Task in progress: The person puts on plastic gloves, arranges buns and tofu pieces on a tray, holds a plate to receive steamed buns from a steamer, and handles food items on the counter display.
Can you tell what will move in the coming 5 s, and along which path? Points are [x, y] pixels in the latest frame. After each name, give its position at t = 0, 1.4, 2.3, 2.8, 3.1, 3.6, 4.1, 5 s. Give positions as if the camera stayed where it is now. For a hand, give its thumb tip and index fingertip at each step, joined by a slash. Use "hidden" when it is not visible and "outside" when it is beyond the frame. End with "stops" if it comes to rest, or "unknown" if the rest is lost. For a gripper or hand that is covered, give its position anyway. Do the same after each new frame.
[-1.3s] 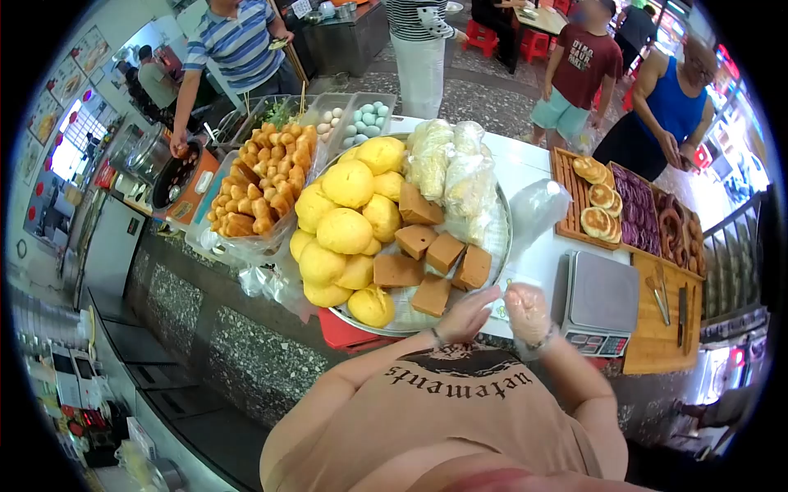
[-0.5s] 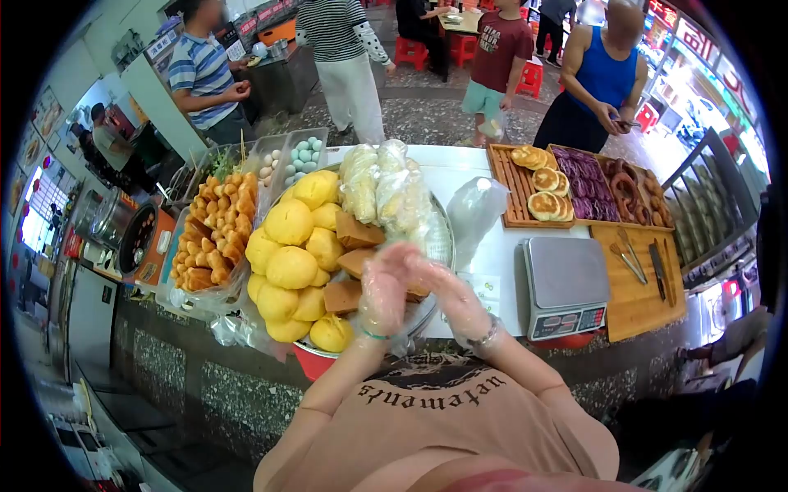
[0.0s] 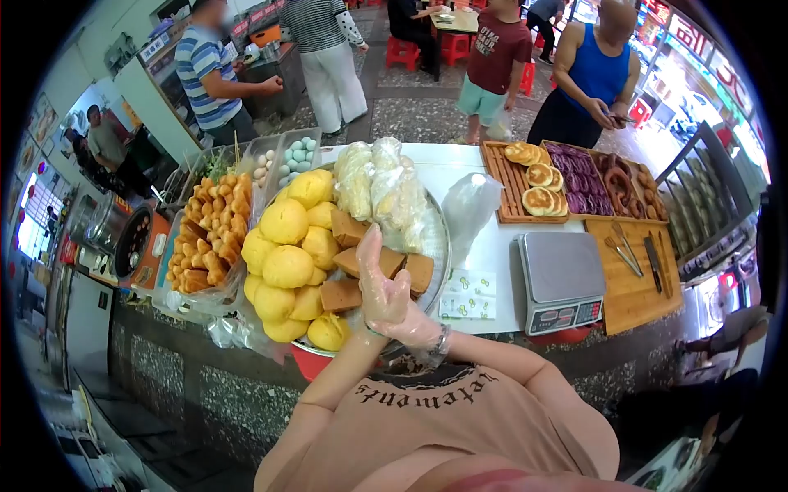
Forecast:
left hand: [405, 273]/[376, 233] [398, 287]/[365, 252] [402, 294]/[380, 250] [404, 317]/[393, 253] [400, 279]/[366, 242] [380, 275]/[359, 240] [407, 282]/[388, 244] [445, 328]/[450, 314]
right hand: [372, 327]/[367, 283] [368, 344]/[364, 304] [374, 345]/[370, 290] [375, 340]/[373, 287] [375, 346]/[373, 287] [378, 356]/[371, 344] [389, 349]/[390, 354] [410, 329]/[405, 316]

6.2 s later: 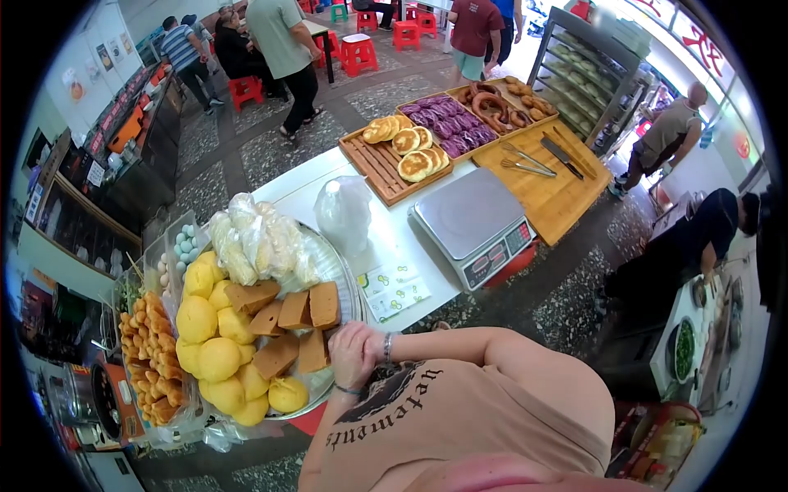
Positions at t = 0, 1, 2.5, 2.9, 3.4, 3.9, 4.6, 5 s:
left hand: [370, 345]/[368, 332] [370, 340]/[368, 329] [362, 368]/[345, 361] [340, 384]/[338, 377] [339, 384]/[338, 373] stops
right hand: [346, 362]/[333, 355] [346, 358]/[336, 354] [351, 356]/[342, 356] [333, 351]/[333, 348] stops

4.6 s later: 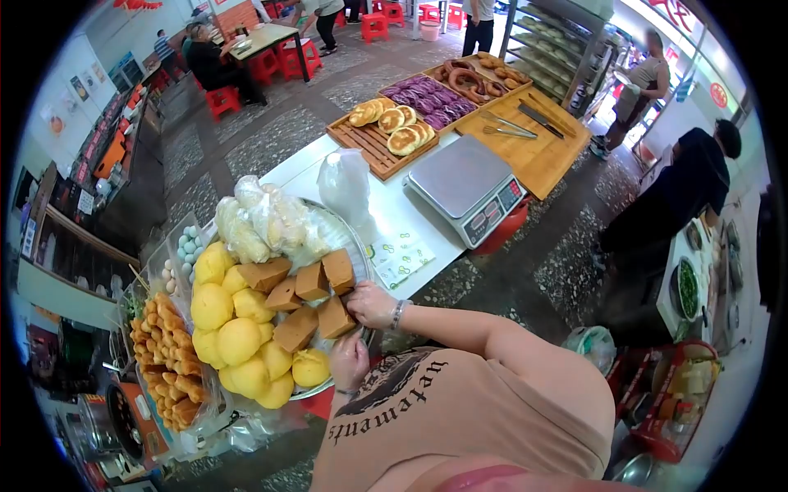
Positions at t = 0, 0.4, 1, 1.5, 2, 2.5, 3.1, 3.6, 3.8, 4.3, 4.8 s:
left hand: [359, 343]/[359, 333] [358, 343]/[358, 333] [359, 345]/[358, 335] [360, 344]/[358, 335] [359, 344]/[357, 335] [360, 344]/[358, 335] [360, 344]/[359, 334] [361, 343]/[358, 332] [363, 345]/[354, 336] [388, 373]/[357, 364] [308, 426]/[283, 413]
right hand: [356, 313]/[355, 312] [356, 312]/[356, 312] [356, 311]/[354, 310] [357, 311]/[355, 310] [358, 311]/[354, 310] [355, 311]/[354, 311] [357, 313]/[355, 312] [358, 310]/[360, 310] [355, 311]/[356, 310] [355, 312]/[357, 309] [358, 332]/[355, 332]

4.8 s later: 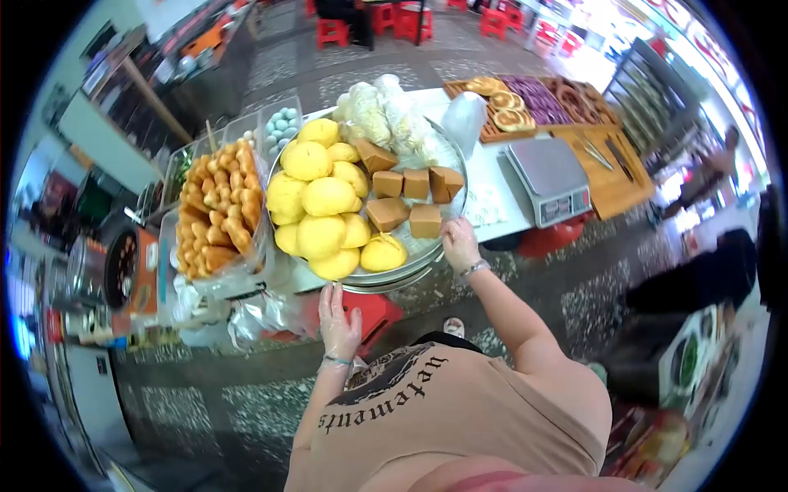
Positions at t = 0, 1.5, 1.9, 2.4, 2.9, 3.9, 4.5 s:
left hand: [357, 311]/[339, 286] [304, 258]/[281, 232] [242, 293]/[234, 280] [239, 299]/[242, 283] [238, 298]/[236, 283] stops
right hand: [445, 236]/[443, 236] [341, 265]/[337, 240] [274, 302]/[264, 286] [239, 299]/[245, 286] [234, 300]/[246, 284] [238, 290]/[245, 283] [239, 288]/[243, 283]

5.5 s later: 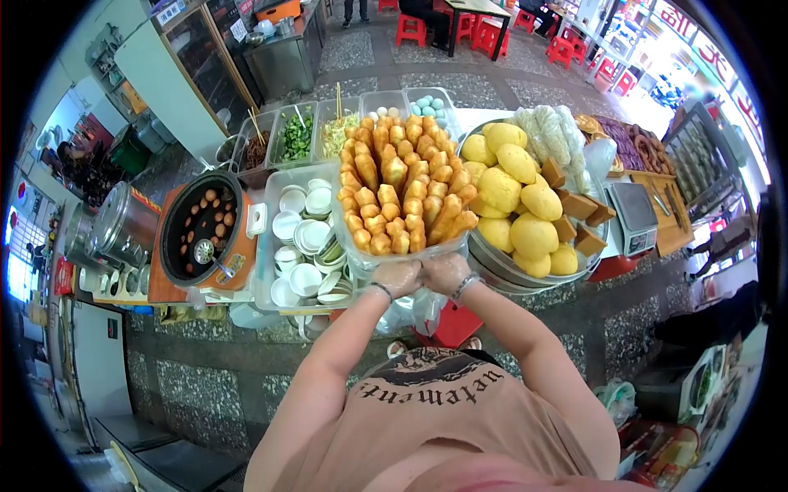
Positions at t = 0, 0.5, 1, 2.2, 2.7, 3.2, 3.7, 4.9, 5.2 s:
left hand: [421, 280]/[413, 273] [421, 280]/[413, 273] [426, 281]/[418, 276] [423, 281]/[420, 261] [482, 338]/[488, 309] [649, 365]/[653, 357] [686, 281]/[687, 267] [697, 229]/[693, 222] [700, 224]/[696, 217]
right hand: [422, 276]/[424, 270] [423, 280]/[426, 271] [428, 278]/[429, 273] [425, 297]/[424, 269] [487, 350]/[488, 333] [651, 363]/[647, 361] [687, 298]/[691, 287] [720, 195]/[721, 192] [722, 188]/[726, 186]

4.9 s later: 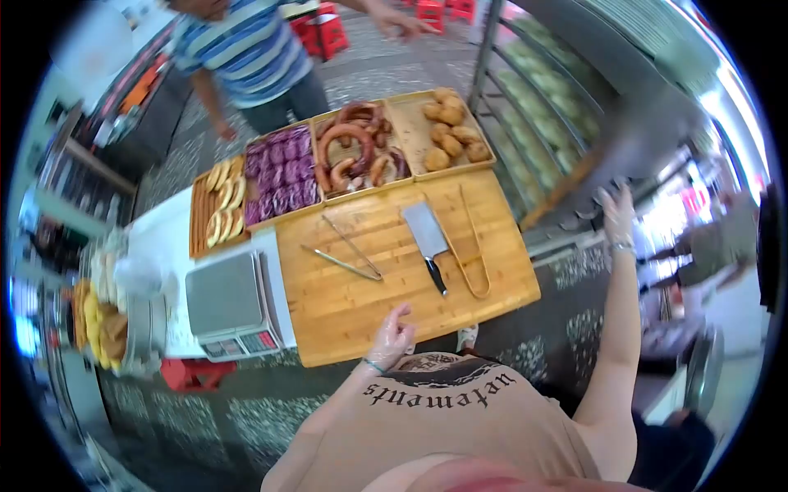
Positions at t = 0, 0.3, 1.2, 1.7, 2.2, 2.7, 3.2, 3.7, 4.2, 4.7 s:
perforated metal steamer drawer: hidden [627, 168] [644, 182] [635, 199] stops
white rectangular plate: hidden hidden hidden hidden [741, 198] [565, 222] [573, 220] [568, 223] [559, 225] [562, 209]
white steamed bun with orange dot: hidden hidden [676, 186] [676, 186] [676, 186] [657, 193] [645, 187] [578, 230] [574, 227] [574, 213]
left hand: [411, 329]/[406, 307] [444, 310]/[430, 291] [494, 296]/[488, 276] unknown
right hand: [599, 191]/[616, 179] [618, 167]/[640, 156] [650, 200]/[653, 203] unknown

